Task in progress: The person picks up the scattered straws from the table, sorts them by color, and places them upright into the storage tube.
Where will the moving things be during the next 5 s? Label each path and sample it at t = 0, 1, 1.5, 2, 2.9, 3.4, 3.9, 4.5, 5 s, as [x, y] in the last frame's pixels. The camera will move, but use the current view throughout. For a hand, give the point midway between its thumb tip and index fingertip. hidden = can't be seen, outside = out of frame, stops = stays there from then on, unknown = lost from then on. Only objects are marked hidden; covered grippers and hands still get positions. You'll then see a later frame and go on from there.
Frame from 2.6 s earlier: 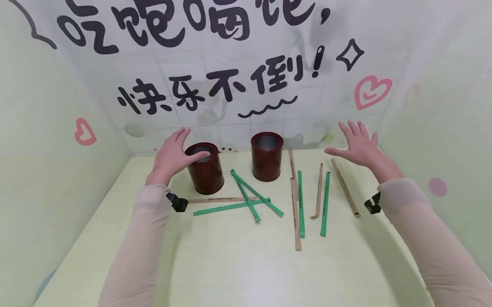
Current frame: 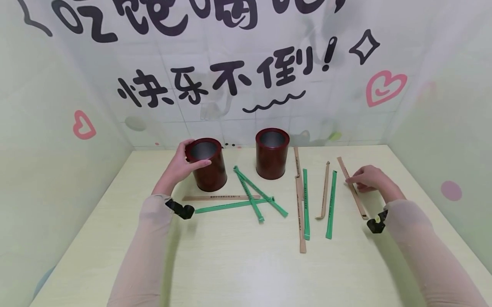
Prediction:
brown paper-wrapped straw: [352, 188] [352, 178] [345, 170] [329, 158] [290, 133] [264, 121] [239, 120] [216, 150] [217, 147]
right hand: [343, 180] [343, 176] [336, 167] [321, 159] [277, 137] [249, 125] [226, 124] [215, 136] [232, 137]

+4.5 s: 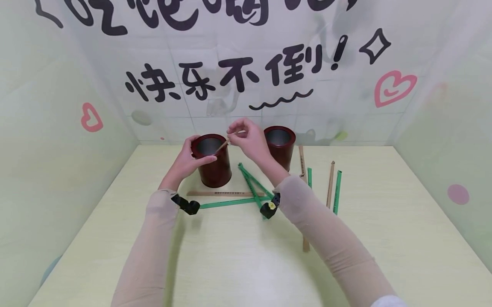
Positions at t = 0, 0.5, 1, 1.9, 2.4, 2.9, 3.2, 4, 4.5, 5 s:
brown paper-wrapped straw: [306, 244] [306, 244] [306, 244] [306, 244] [308, 213] [309, 213] [310, 213] [314, 195] [297, 168] [264, 134]
right hand: [223, 132] [239, 134] [265, 139] [294, 171] [297, 189] [298, 190] [298, 189] [301, 163] [299, 140] [276, 118]

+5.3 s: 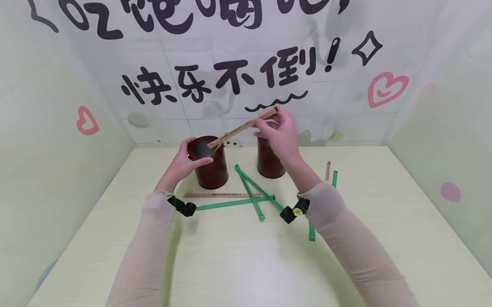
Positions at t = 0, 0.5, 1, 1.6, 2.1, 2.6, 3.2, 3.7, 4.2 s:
brown paper-wrapped straw: [243, 127] [221, 142] stops
brown paper-wrapped straw: [300, 169] [300, 169] [300, 169] [300, 169] [300, 169] [297, 172] [301, 166] [304, 148] [293, 130]
right hand: [250, 117] [235, 129] [266, 134] [288, 147] [287, 164] [290, 175] [293, 165] [294, 150] [280, 133]

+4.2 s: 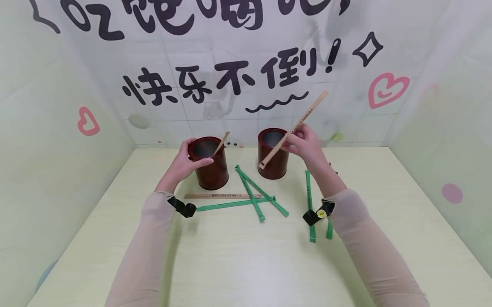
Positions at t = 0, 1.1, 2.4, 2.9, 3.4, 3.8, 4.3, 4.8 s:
brown paper-wrapped straw: [294, 130] [226, 144] [223, 140] stops
brown paper-wrapped straw: [329, 174] [329, 174] [329, 174] [329, 174] [331, 190] [326, 185] [320, 162] [288, 139]
right hand: [280, 134] [222, 136] [310, 147] [321, 168] [320, 184] [317, 177] [312, 153] [286, 133]

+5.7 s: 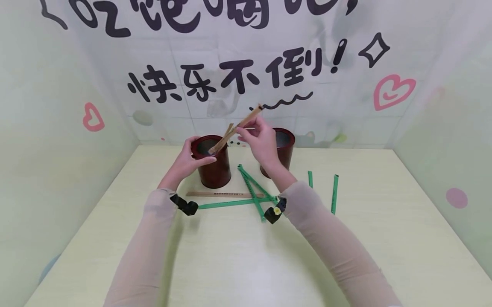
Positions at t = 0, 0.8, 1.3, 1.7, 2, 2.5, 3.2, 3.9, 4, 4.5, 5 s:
brown paper-wrapped straw: [236, 130] [228, 138] stops
green paper-wrapped straw: [252, 193] [252, 193] [252, 193] [252, 193] [252, 193] [252, 193] [252, 193] [252, 193] [252, 193] [255, 189] [253, 170]
left hand: [199, 147] [200, 147] [199, 146] [200, 146] [200, 147] [198, 143] [224, 149] [258, 205] [258, 209] [255, 214] [248, 170]
right hand: [233, 127] [236, 151] [246, 156] [270, 141] [284, 130] [280, 137] [277, 141] [277, 144] stops

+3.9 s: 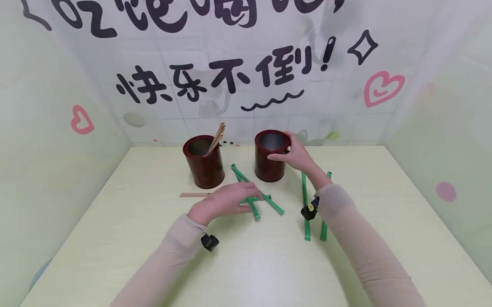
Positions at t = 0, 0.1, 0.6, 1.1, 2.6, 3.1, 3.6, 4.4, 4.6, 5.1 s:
green paper-wrapped straw: [243, 184] [243, 184] [244, 190] [242, 170] [272, 146] stops
green paper-wrapped straw: [259, 192] [259, 192] [259, 192] [259, 192] [259, 192] [259, 192] [257, 188] [260, 186] [257, 184] [248, 155]
left hand: [250, 205] [251, 209] [248, 213] [239, 170] [243, 147] [260, 181] [273, 203] [265, 209] [266, 206] [259, 171]

